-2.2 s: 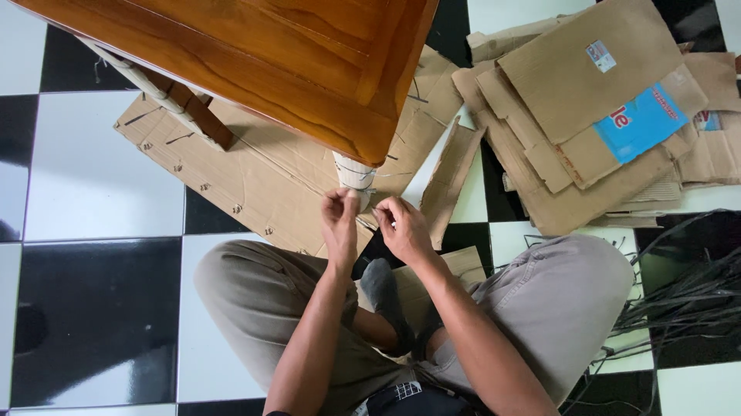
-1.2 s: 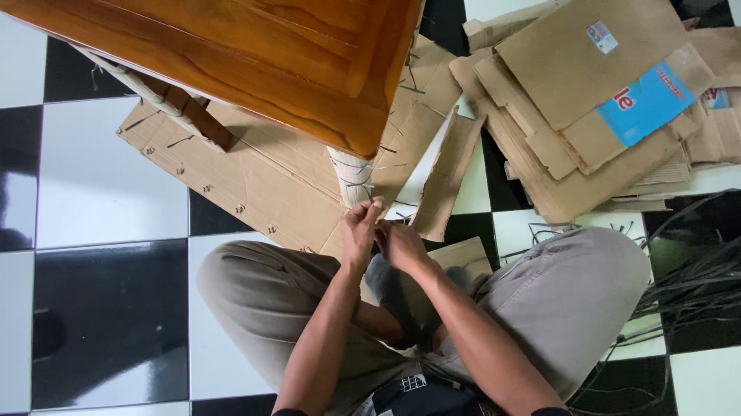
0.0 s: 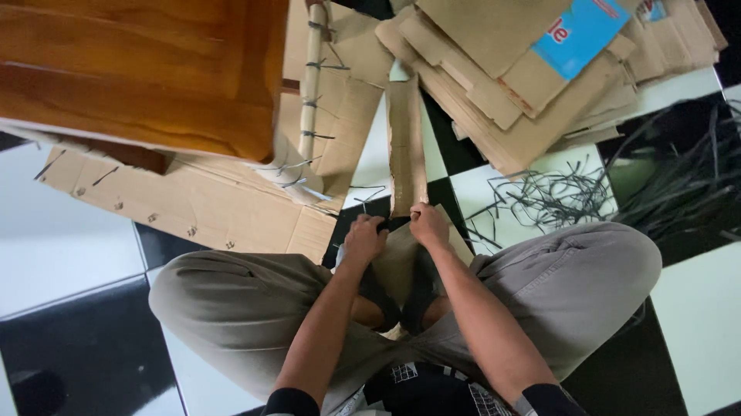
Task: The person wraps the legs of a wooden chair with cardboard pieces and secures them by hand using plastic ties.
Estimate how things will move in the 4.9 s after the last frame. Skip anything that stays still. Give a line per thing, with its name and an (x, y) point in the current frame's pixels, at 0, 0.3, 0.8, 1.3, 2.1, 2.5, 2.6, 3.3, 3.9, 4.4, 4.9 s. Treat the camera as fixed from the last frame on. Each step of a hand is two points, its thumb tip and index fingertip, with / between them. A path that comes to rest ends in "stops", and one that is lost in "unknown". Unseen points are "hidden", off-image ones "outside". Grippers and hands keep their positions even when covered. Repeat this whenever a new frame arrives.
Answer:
black plastic tie: (365, 199) (365, 199) (365, 199) (365, 199) (368, 220) (362, 211) (358, 205) (302, 163) (319, 181) (324, 202) (326, 215)
left hand: (385, 234)/(383, 221) (384, 233)/(372, 216) (379, 220)/(376, 213) (357, 221)/(360, 217) (362, 226)/(367, 221) (349, 222)/(350, 218) (340, 217)/(341, 211) (284, 162)/(284, 147) (291, 203)/(297, 204) (310, 204)/(312, 206) (327, 209)/(327, 209)
right hand: (415, 214)/(412, 211) (424, 215)/(421, 212) (399, 198)/(394, 188) (372, 247)/(368, 230) (371, 220)/(367, 218) (368, 217)/(371, 205) (372, 201)/(380, 184) (323, 148)/(318, 138) (336, 182)/(341, 178) (332, 204)/(334, 204) (325, 237)/(324, 234)

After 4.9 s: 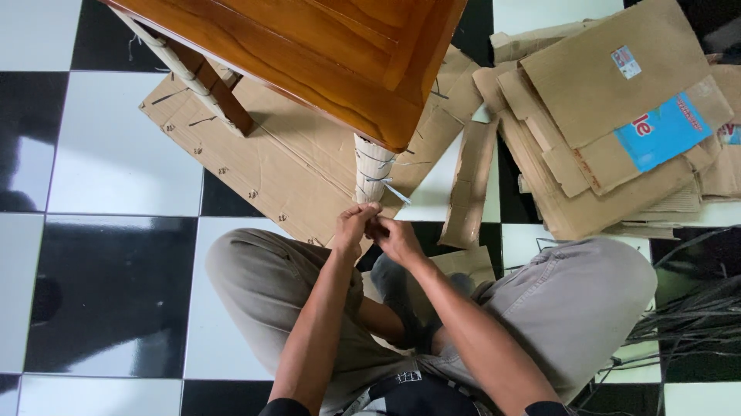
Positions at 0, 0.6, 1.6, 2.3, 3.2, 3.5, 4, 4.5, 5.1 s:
black plastic tie: (374, 211) (370, 208) (370, 203) (373, 203) (369, 198) (369, 195) (371, 205) stops
left hand: (378, 206)/(378, 206) (377, 218)/(379, 217) (365, 201)/(364, 204) (362, 197)/(373, 201) (356, 202)/(357, 205) (352, 202)/(353, 202) (360, 211)/(368, 209) (359, 204)/(361, 200) (358, 216)/(372, 210)
right hand: (369, 231)/(369, 228) (368, 207)/(370, 201) (374, 208)/(372, 208) (376, 206)/(376, 202) (385, 202)/(385, 199) (388, 196)/(391, 193) (386, 208)/(381, 200) (384, 204)/(380, 200) (376, 203)/(373, 195)

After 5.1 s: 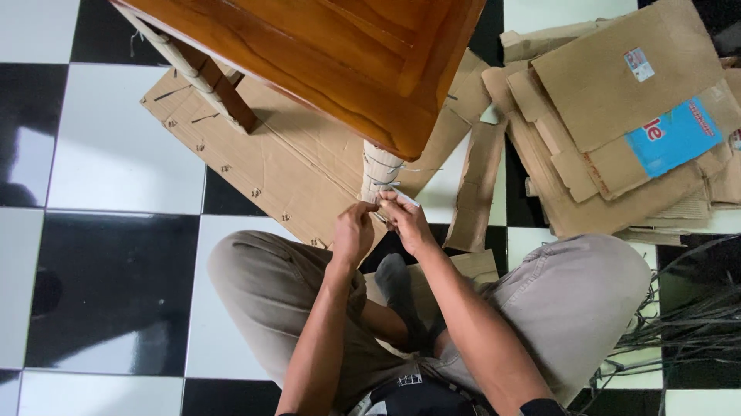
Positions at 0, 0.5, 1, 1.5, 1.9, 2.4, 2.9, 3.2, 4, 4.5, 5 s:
left hand: (365, 216)/(379, 210) (369, 207)/(377, 205) (374, 198)/(375, 201) (371, 199)/(374, 200) (372, 199)/(376, 201) (372, 199)/(375, 199) (372, 204)/(375, 198) (373, 205)/(374, 201) (359, 193)/(364, 194) (369, 189)/(367, 191) (369, 189)/(366, 191)
right hand: (382, 203)/(380, 195) (381, 201)/(374, 198) (380, 200)/(377, 199) (381, 202)/(380, 198) (384, 204)/(381, 198) (380, 204)/(376, 197) (381, 203)/(377, 199) (381, 205)/(378, 200) (394, 202)/(394, 198) (393, 205)/(395, 202) (392, 211)/(395, 205)

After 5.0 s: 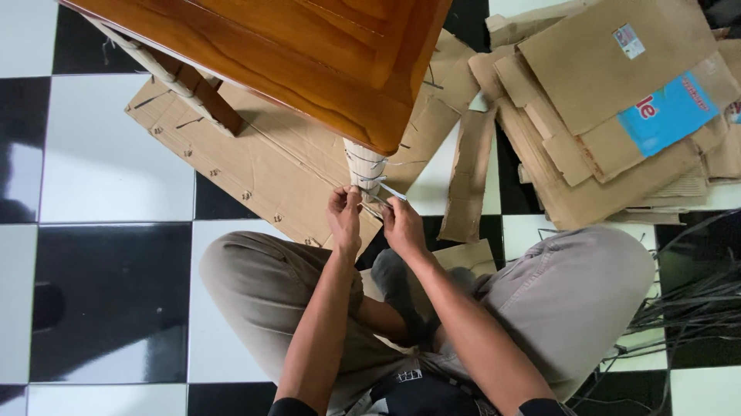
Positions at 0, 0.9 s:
left hand: (358, 188)/(356, 190) (401, 226)/(398, 221)
right hand: (383, 208)/(385, 202) (413, 226)/(414, 229)

